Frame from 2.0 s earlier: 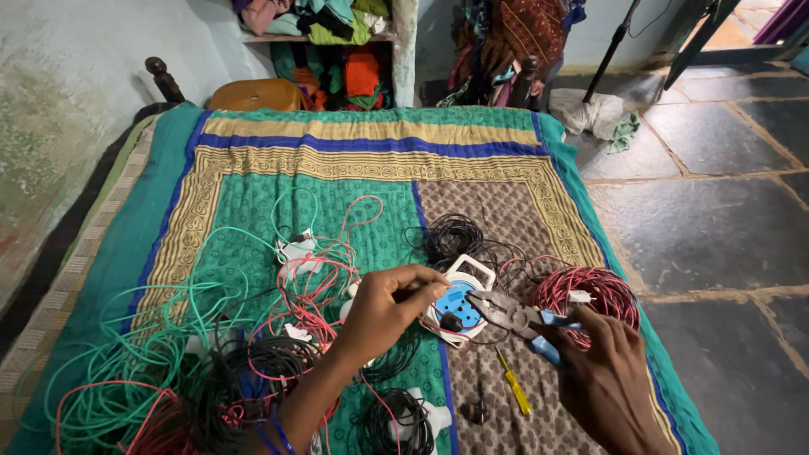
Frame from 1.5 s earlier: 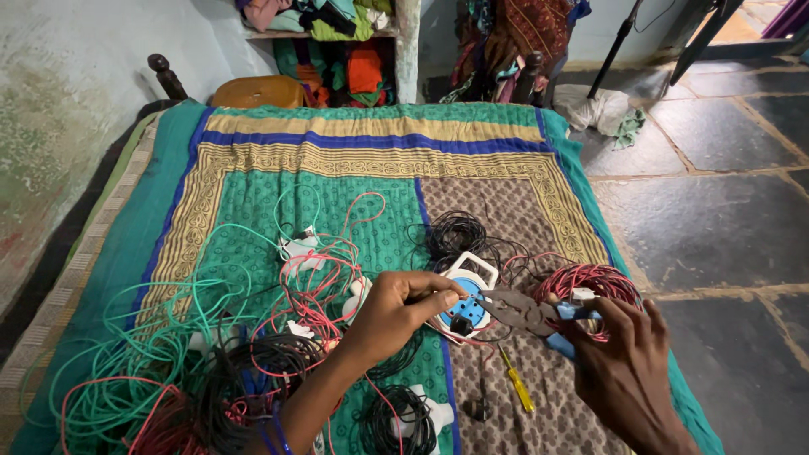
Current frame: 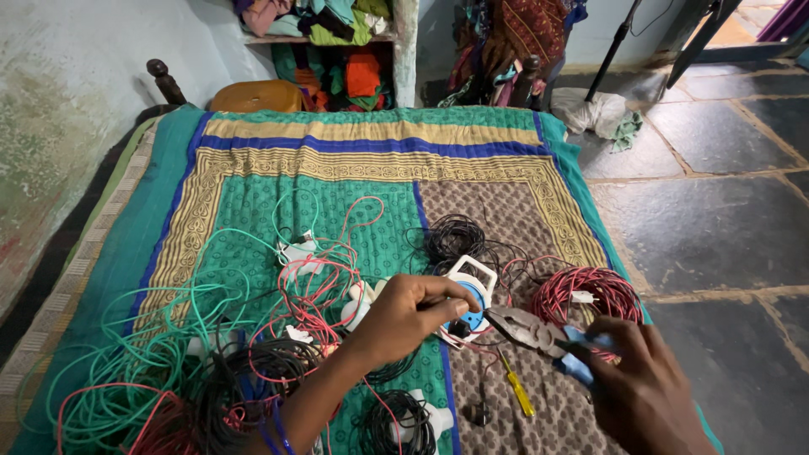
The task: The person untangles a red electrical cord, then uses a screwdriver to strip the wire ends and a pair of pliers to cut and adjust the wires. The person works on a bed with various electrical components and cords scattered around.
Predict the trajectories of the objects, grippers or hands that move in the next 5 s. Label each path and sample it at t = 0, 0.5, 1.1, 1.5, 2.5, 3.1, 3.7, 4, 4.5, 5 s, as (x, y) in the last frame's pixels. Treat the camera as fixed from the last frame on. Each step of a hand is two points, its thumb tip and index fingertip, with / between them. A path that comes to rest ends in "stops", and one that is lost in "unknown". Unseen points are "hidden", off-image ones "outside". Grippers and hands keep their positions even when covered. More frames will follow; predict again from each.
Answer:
blue-handled pliers: (549, 341) (553, 372) (567, 346) (555, 331) (548, 339) (549, 341) (536, 374) (559, 384) (541, 326) (531, 325)
thin red cord with black holder: (453, 324) (461, 312) (444, 313) (449, 318) (459, 324) (461, 320) (455, 307) (420, 282) (429, 316) (446, 325)
left hand: (462, 309)/(472, 311) (470, 293)/(479, 287) (438, 280)/(438, 276) (460, 300)/(459, 299) (476, 317)/(471, 318) (473, 315)/(468, 310) (450, 313)/(458, 310) (373, 246)/(375, 233) (431, 283)/(433, 280) (455, 309)/(452, 309)
right hand: (591, 371)/(564, 348) (591, 450)/(571, 413) (586, 388)/(583, 353) (589, 368)/(567, 330) (612, 375)/(580, 349) (593, 383)/(574, 356) (591, 452)/(570, 444) (592, 443)/(577, 429) (582, 358)/(560, 330) (577, 352)/(547, 319)

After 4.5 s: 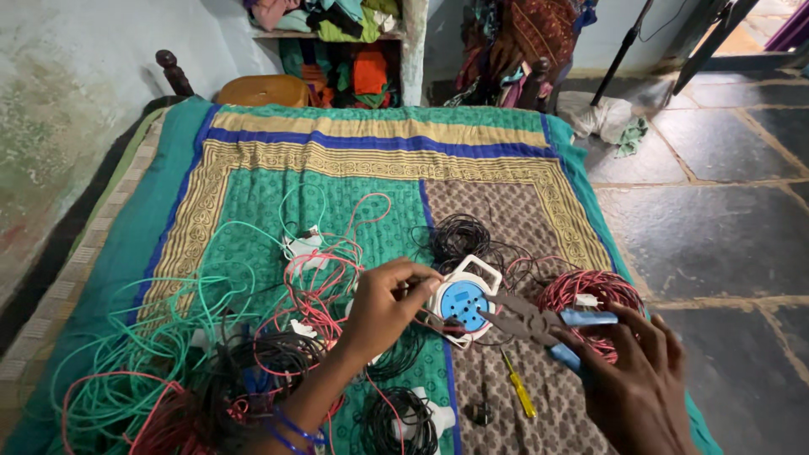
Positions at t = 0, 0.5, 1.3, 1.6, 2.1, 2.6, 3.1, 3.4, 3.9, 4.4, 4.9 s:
blue-handled pliers: (544, 327) (534, 326) (535, 333) (542, 357) (537, 383) (577, 373) (548, 319) (537, 320) (532, 322) (533, 327) (539, 352)
thin red cord with black holder: (432, 316) (449, 325) (449, 321) (453, 319) (446, 301) (408, 278) (437, 313) (439, 322) (443, 325) (444, 324) (450, 322)
left hand: (435, 282)/(437, 280) (458, 309)/(455, 309) (457, 310)/(454, 307) (449, 314)/(456, 305) (452, 319)/(457, 327) (366, 254)/(372, 245) (439, 283)/(442, 283) (453, 298)/(452, 299) (459, 304)/(457, 306) (459, 310)/(453, 312) (453, 312)/(461, 308)
right hand: (585, 360)/(563, 332) (579, 355)/(550, 320) (586, 367)/(569, 337) (566, 397)/(555, 369) (597, 436)/(588, 441) (600, 407)/(592, 385) (589, 358)/(568, 327) (588, 358)/(558, 319) (583, 354)/(555, 326) (600, 362)/(573, 332) (581, 391)/(559, 373)

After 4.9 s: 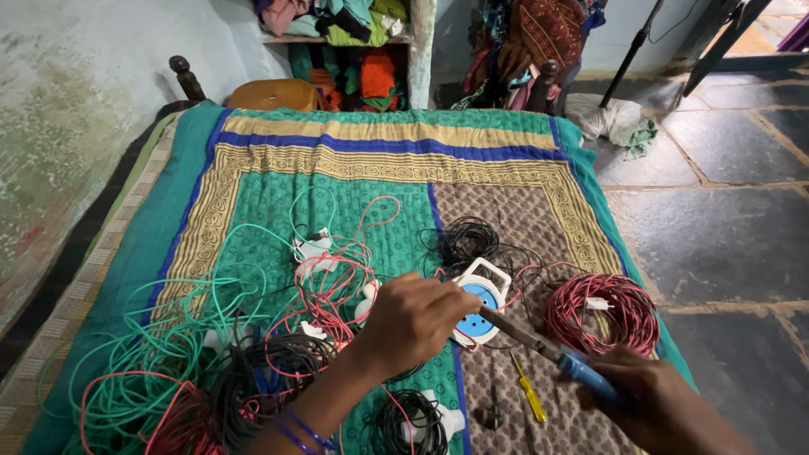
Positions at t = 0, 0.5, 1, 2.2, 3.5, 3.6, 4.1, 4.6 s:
blue-handled pliers: (551, 353) (544, 362) (583, 345) (561, 359) (562, 351) (562, 349) (559, 349) (555, 354)
thin red cord with black holder: (463, 321) (462, 308) (438, 306) (449, 324) (460, 329) (461, 330) (466, 328) (467, 330)
left hand: (466, 311)/(474, 307) (459, 309)/(463, 312) (400, 290)/(407, 285) (431, 306)/(431, 304) (472, 310)/(469, 313) (473, 313)/(471, 313) (485, 328)/(481, 330) (483, 332)/(478, 333)
right hand: (593, 393)/(571, 374) (597, 420)/(588, 407) (602, 395)/(596, 382) (572, 402)/(567, 375) (593, 383)/(576, 364) (599, 384)/(581, 364) (614, 378)/(576, 352) (624, 385)/(579, 354)

